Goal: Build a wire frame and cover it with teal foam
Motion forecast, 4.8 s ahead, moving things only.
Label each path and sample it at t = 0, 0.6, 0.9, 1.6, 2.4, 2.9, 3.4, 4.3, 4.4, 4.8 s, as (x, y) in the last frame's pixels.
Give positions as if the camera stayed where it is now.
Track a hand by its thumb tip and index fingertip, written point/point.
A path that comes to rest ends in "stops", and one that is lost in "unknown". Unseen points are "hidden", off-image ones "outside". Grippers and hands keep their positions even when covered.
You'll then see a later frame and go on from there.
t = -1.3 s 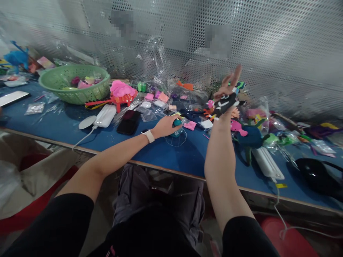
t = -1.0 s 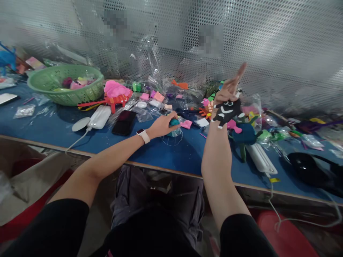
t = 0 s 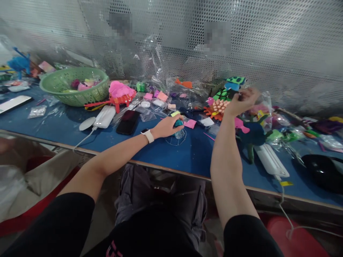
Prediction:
black foam pirate hat with white skull: (233, 94) (227, 103) stops
piece of teal foam clay: (179, 123) (169, 112) (167, 111) (170, 113) (168, 115) (167, 113) (168, 112) (167, 106) (168, 108) (170, 114)
left hand: (182, 126)/(182, 122) (175, 112)/(173, 112) (171, 107)/(170, 111) (173, 114)/(173, 112) (168, 115)/(171, 116) (175, 114)/(171, 117) (168, 106)/(174, 106) (171, 107)/(171, 105) (172, 109)/(172, 107) (171, 116)/(174, 114)
right hand: (228, 82)/(232, 80) (182, 94)/(183, 95) (168, 117)/(173, 115) (176, 114)/(175, 115) (173, 115)/(171, 117) (174, 114)/(174, 116) (178, 115)/(176, 114) (176, 108)/(176, 110) (176, 111)/(175, 112) (173, 113)/(176, 111)

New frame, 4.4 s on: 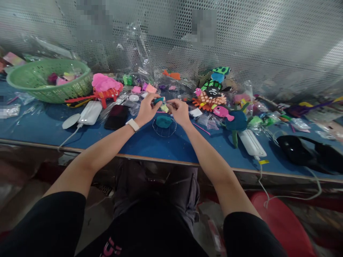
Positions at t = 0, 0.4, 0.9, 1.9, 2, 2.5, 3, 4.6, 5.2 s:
left hand: (162, 101)/(162, 99) (161, 108)/(164, 106) (157, 97)/(158, 98) (159, 101)/(164, 104) (162, 104)/(164, 97) (164, 104)/(169, 97) (164, 101)/(165, 101) (149, 93)/(160, 105) (158, 97)/(167, 108)
right hand: (166, 103)/(166, 104) (163, 105)/(166, 103) (167, 101)/(170, 104) (169, 105)/(171, 101) (170, 100)/(176, 94) (194, 89)/(168, 84) (195, 90)/(174, 76) unknown

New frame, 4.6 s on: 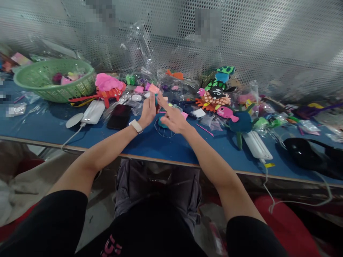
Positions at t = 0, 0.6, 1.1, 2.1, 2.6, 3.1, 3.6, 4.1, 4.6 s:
piece of teal foam clay: (157, 104) (165, 102) (164, 105) (160, 98) (168, 101) (175, 95) (168, 107) (168, 104) (170, 101)
left hand: (151, 94)/(161, 105) (160, 97)/(169, 108) (164, 106)/(166, 102) (155, 93)/(160, 96) (164, 96)/(163, 100) (154, 88)/(170, 99) (164, 100)/(168, 107) (161, 92)/(170, 104) (151, 83)/(163, 100)

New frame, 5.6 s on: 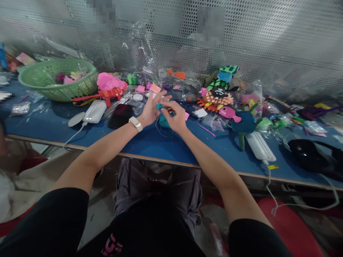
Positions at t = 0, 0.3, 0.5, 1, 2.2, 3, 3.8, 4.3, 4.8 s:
piece of teal foam clay: (159, 106) (154, 110) (162, 106) (169, 102) (169, 103) (166, 103) (168, 106) (169, 105) (169, 102)
left hand: (155, 89)/(169, 94) (156, 88)/(172, 97) (158, 87)/(173, 96) (169, 98)/(170, 102) (167, 97)/(170, 109) (171, 106)/(168, 102) (170, 102)/(167, 105) (174, 109)/(168, 112) (169, 101)/(165, 110)
right hand: (160, 109)/(158, 104) (156, 110)/(151, 106) (164, 106)/(159, 101) (167, 104)/(170, 97) (167, 103)/(168, 103) (166, 104)/(166, 102) (169, 102)/(167, 103) (172, 100)/(170, 103) (167, 104)/(169, 107)

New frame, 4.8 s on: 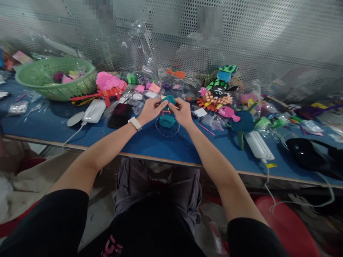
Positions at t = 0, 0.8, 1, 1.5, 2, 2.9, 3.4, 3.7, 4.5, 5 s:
piece of teal foam clay: (169, 101) (167, 103) (166, 102) (166, 101) (167, 100) (173, 104) (170, 107) (171, 104) (172, 105) (189, 98)
left hand: (169, 100)/(164, 109) (170, 102)/(165, 104) (171, 103)/(164, 103) (167, 98)/(164, 101) (167, 98)/(165, 101) (167, 103)/(171, 95) (164, 107)/(175, 93) (165, 107)/(175, 93) (168, 108)/(175, 91) (174, 112)/(184, 96)
right hand: (167, 103)/(169, 106) (160, 110)/(165, 112) (160, 110)/(165, 111) (165, 103)/(169, 111) (172, 98)/(169, 104) (172, 99)/(170, 99) (166, 103)/(166, 103) (170, 99)/(170, 100) (172, 99)/(171, 99) (192, 93)/(182, 92)

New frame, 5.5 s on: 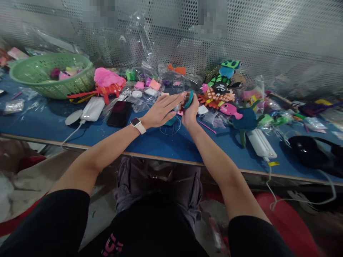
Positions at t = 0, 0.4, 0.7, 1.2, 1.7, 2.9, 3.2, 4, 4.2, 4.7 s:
piece of teal foam clay: (189, 99) (185, 94) (184, 99) (171, 103) (170, 102) (171, 102) (170, 103) (169, 109) (169, 107) (168, 101)
left hand: (176, 114)/(186, 97) (179, 116)/(186, 105) (178, 113)/(185, 101) (171, 102)/(167, 105) (169, 98)/(165, 105) (170, 99)/(166, 107) (169, 97)/(162, 106) (170, 97)/(165, 106) (170, 96)/(163, 108) (167, 92)/(165, 98)
right hand: (191, 93)/(179, 94) (185, 91)/(179, 92) (177, 94)/(176, 97) (169, 97)/(171, 101) (172, 95)/(171, 101) (172, 91)/(169, 95) (172, 92)/(169, 100) (168, 96)/(169, 101) (169, 96)/(169, 101) (172, 93)/(172, 98)

